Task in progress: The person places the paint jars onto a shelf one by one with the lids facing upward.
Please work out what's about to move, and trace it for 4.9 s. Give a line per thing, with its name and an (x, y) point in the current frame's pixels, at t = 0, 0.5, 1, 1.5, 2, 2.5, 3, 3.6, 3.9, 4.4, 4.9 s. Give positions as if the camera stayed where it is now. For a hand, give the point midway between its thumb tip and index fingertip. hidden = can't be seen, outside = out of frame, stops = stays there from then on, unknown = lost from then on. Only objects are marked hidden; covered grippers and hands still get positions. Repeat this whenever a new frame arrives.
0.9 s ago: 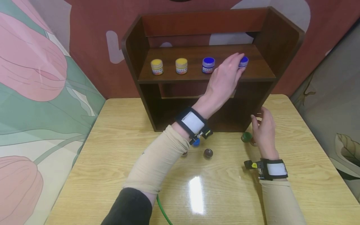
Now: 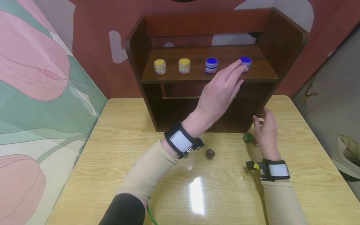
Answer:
brown paint jar: (185, 153) (185, 153) (185, 153) (185, 153) (184, 151) (184, 150) (184, 150) (183, 145) stops
left hand: (246, 74) (219, 108) (198, 122) (191, 143) (186, 153) (186, 150) (186, 150) (189, 145) stops

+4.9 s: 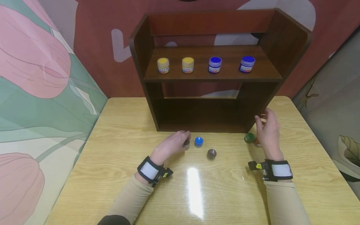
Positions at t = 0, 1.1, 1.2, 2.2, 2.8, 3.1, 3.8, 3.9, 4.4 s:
brown paint jar: (186, 143) (186, 142) (186, 142) (190, 130) (193, 127) (198, 124) (213, 120) (215, 120) (224, 117)
left hand: (189, 145) (189, 144) (190, 143) (195, 131) (197, 126) (202, 124) (217, 120) (219, 120) (228, 117)

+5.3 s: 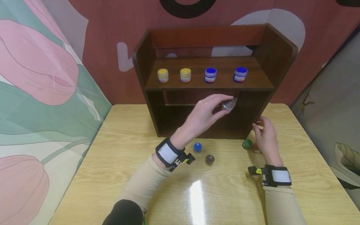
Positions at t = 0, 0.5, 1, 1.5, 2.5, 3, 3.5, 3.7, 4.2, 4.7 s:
brown paint jar: (228, 104) (236, 98) (242, 95) (250, 89) (261, 82) (266, 79) (269, 77) stops
left hand: (233, 104) (240, 99) (247, 95) (255, 89) (265, 81) (270, 79) (272, 76) stops

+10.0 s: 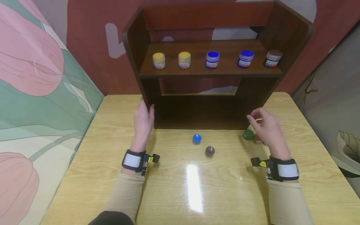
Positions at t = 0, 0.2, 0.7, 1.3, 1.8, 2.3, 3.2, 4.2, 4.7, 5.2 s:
dark brown paint jar: (210, 151) (210, 151) (210, 151) (210, 151) (210, 151) (212, 148) (215, 138) stops
right hand: (251, 117) (240, 122) (221, 135) (210, 153) (209, 156) (214, 151) (214, 139) stops

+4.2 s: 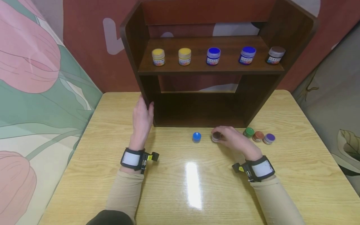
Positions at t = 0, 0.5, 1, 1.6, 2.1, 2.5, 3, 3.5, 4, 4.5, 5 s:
dark brown paint jar: (216, 137) (216, 137) (216, 137) (217, 137) (222, 131) (226, 128) (229, 126) (232, 123) (232, 123) (233, 119) (233, 116)
right hand: (215, 138) (215, 138) (215, 138) (215, 139) (220, 131) (225, 127) (228, 124) (231, 121) (233, 121) (234, 117) (235, 113)

